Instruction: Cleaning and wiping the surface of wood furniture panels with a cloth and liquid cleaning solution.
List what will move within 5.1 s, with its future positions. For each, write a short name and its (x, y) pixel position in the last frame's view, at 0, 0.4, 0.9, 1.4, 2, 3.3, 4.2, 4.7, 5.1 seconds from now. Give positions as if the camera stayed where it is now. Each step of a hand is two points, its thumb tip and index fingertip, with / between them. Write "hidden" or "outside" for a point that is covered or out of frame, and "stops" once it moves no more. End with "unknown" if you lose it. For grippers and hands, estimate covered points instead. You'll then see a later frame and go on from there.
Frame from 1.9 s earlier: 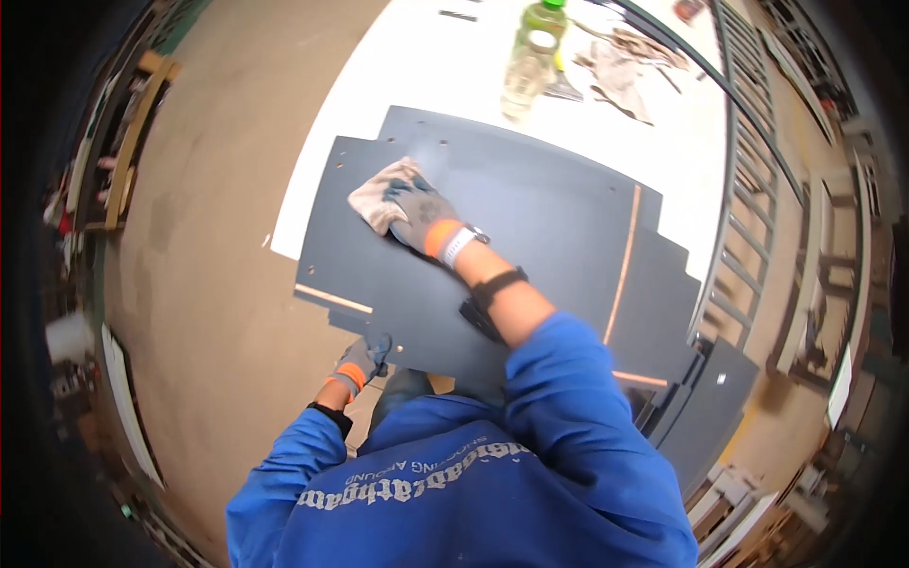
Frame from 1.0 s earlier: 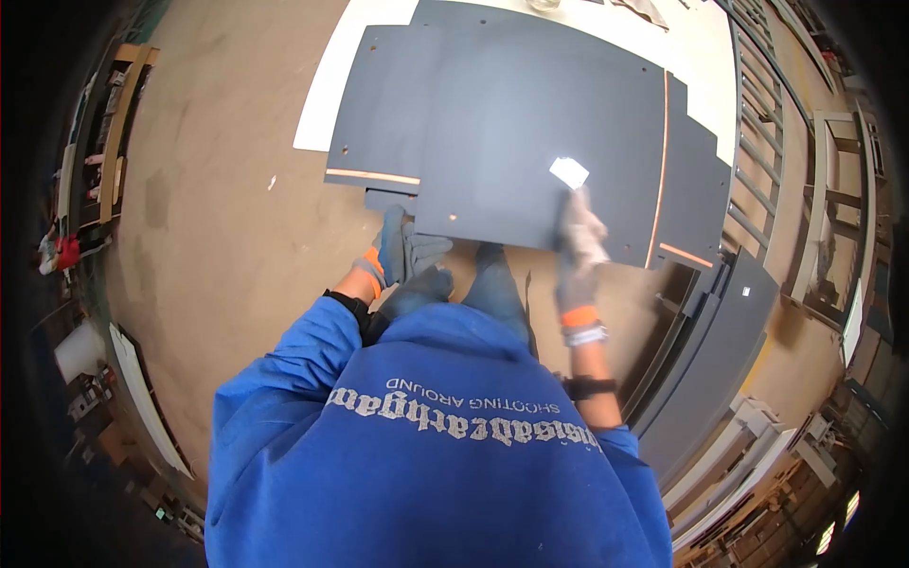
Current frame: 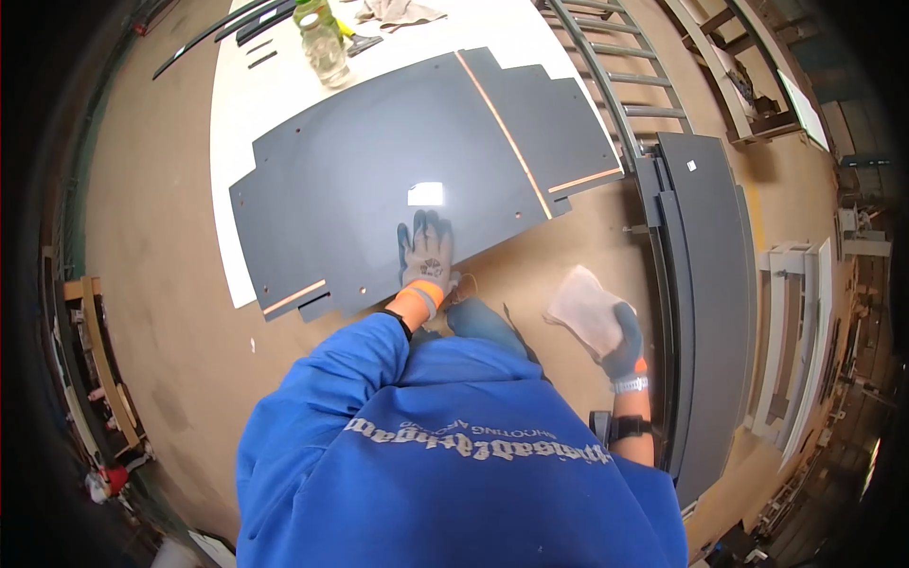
pinkish wiping cloth: (585, 310) (618, 291) (598, 272) (605, 300) (589, 329) (597, 372) (616, 279) (522, 170) (506, 108)
dark gray curved-edge panel: (412, 170) (415, 179) (405, 151) (413, 36) (394, 119) (403, 174) (425, 186) (415, 173) (417, 175)
left hand: (456, 278)/(441, 223) (430, 269)/(434, 241) (386, 246)/(401, 200) outside (345, 19)/(338, 19) (374, 38)/(348, 51) (441, 176)/(433, 130) (464, 189)/(447, 148) (473, 199)/(456, 159)
right hand: (622, 309)/(597, 301) (654, 288)/(627, 284) (629, 267)/(606, 258) (625, 302)/(607, 287) (611, 333)/(596, 318) (619, 379)/(609, 361) (601, 280)/(592, 289) (509, 200)/(519, 168) (496, 143)/(502, 111)

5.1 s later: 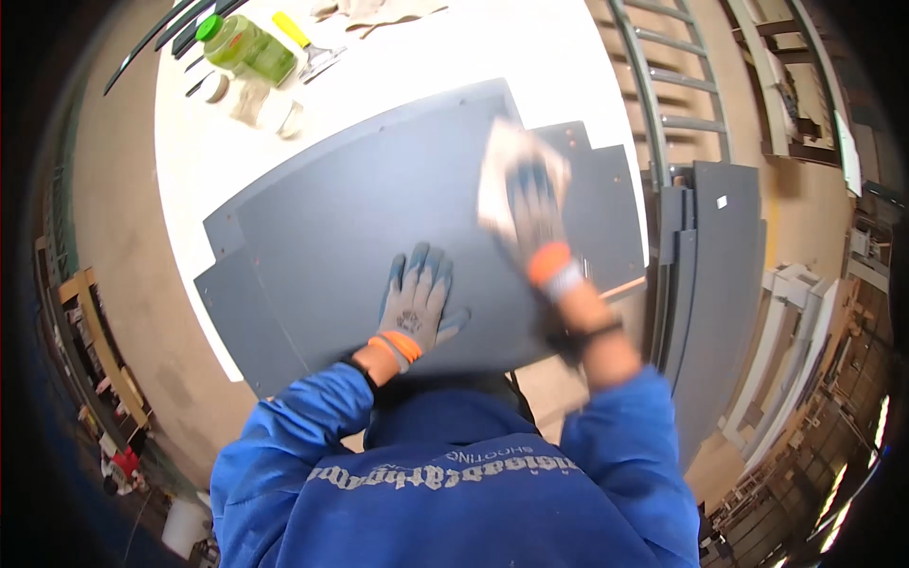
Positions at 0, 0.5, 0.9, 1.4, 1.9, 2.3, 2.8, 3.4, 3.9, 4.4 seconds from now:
pinkish wiping cloth: (518, 170) (504, 138) (481, 93) (510, 177) (541, 292) (541, 268) (531, 207) (549, 304) (541, 316) (501, 330)
left hand: (463, 317)/(445, 263) (463, 322)/(446, 272) (461, 317)/(440, 267) (454, 323)/(435, 268) (447, 312)/(434, 259) (453, 311)/(439, 256) (454, 302)/(446, 251) (450, 292)/(439, 244) stops
right hand: (499, 222)/(513, 176) (490, 189)/(506, 137) (477, 126)/(488, 79) (503, 234)/(498, 186) (539, 341)/(530, 292) (523, 311)/(538, 268) (493, 235)/(531, 202) (512, 303)/(551, 296) (500, 331)/(531, 310) (472, 353)/(490, 327)

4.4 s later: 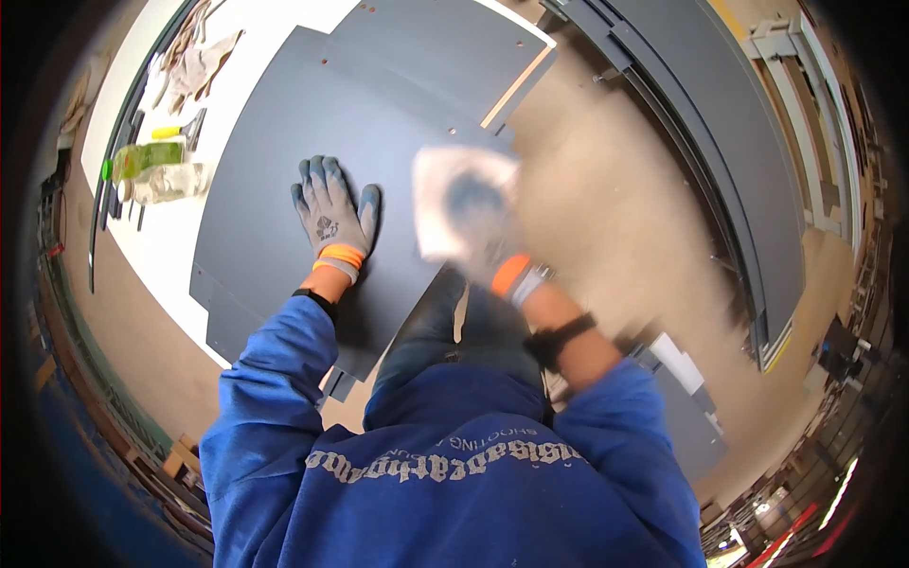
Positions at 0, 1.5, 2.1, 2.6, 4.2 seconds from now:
pinkish wiping cloth: (462, 199) (432, 239) (406, 299) (387, 332) (361, 395)
left hand: (370, 190)/(329, 158) (309, 309)/(278, 296) stops
right hand: (447, 239)/(453, 205) (425, 286)/(419, 241) (400, 339)/(395, 309) (391, 376)/(379, 350) (373, 416)/(363, 401)

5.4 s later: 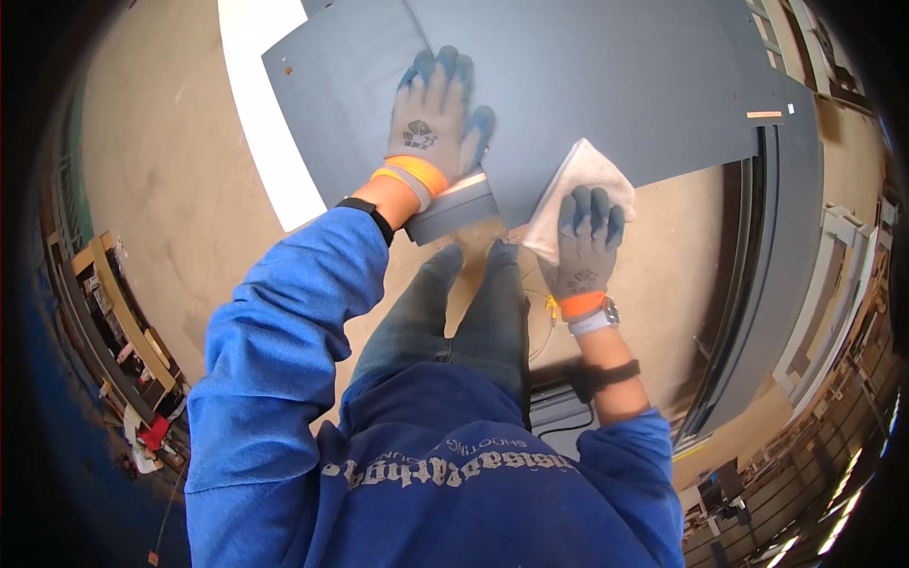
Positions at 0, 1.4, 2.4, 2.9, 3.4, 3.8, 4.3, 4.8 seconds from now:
pinkish wiping cloth: (579, 196) (495, 128) (516, 191) (495, 155) outside outside outside outside
dark gray curved-edge panel: (589, 78) (589, 78) (589, 78) (608, 30) (571, 54) (577, 63) (574, 70) (567, 38)
left hand: (481, 122)/(466, 67) (542, 234)/(534, 229) (578, 167)/(561, 159) (574, 160)/(562, 156) (568, 185)/(564, 186) (555, 183)/(550, 175) (542, 192)/(543, 197) (540, 206)/(548, 211)
right hand: (526, 242)/(555, 201) (533, 160)/(483, 146) (567, 207)/(506, 204) (534, 176)/(479, 166) (417, 19)/outside (405, 25)/outside outside outside

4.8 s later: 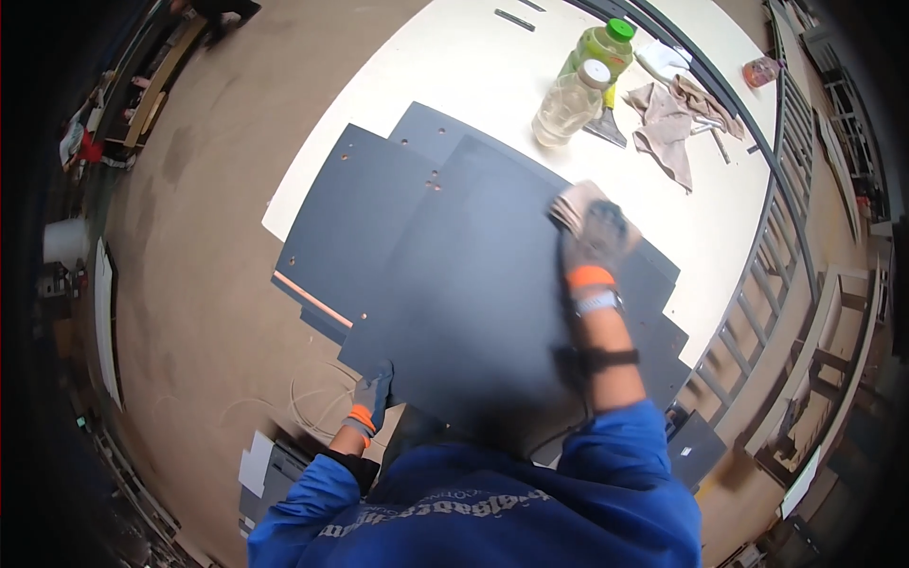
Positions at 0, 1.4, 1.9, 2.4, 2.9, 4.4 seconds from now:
pinkish wiping cloth: (591, 216) (597, 235) (497, 342) (562, 386) stops
dark gray curved-edge panel: (490, 298) (515, 303) (520, 309) (507, 305) stops
left hand: (385, 362)/(393, 368) (378, 344)/(397, 362) (367, 328)/(372, 341) (361, 305)/(374, 320) (370, 304)/(378, 315) (260, 262)/(272, 239)
right hand: (567, 223)/(593, 199) (568, 240)/(582, 215) (475, 367)/(484, 341) (525, 384)/(563, 374) stops

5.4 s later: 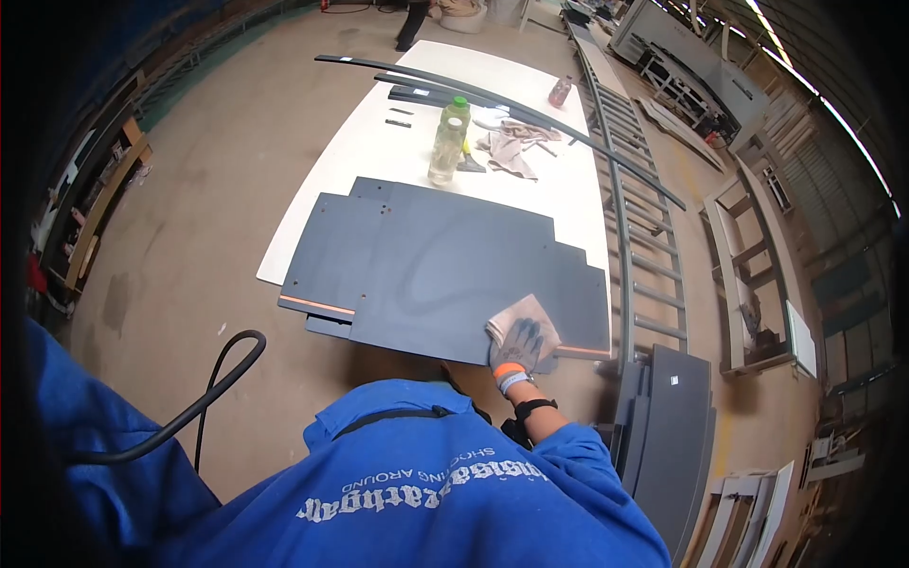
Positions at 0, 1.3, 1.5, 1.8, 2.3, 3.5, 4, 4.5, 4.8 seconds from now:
pinkish wiping cloth: (523, 327) (525, 325) (524, 332) (438, 330) (549, 257) (542, 243) (542, 239) (543, 319) (545, 368)
left hand: (206, 193)/(215, 173) (158, 274)/(159, 250) (178, 249)/(180, 226) (343, 324)/(323, 300) (430, 282)/(413, 249) (426, 285)/(416, 249) (423, 284)/(413, 248) (426, 282)/(413, 249) (434, 276)/(420, 244)
right hand: (495, 340)/(520, 320) (500, 340)/(522, 317) (495, 343)/(517, 321) (431, 360)/(430, 327) (528, 268)/(548, 252) (533, 263)/(545, 241) (526, 259)/(541, 239) (525, 338)/(543, 315) (522, 388)/(543, 365)

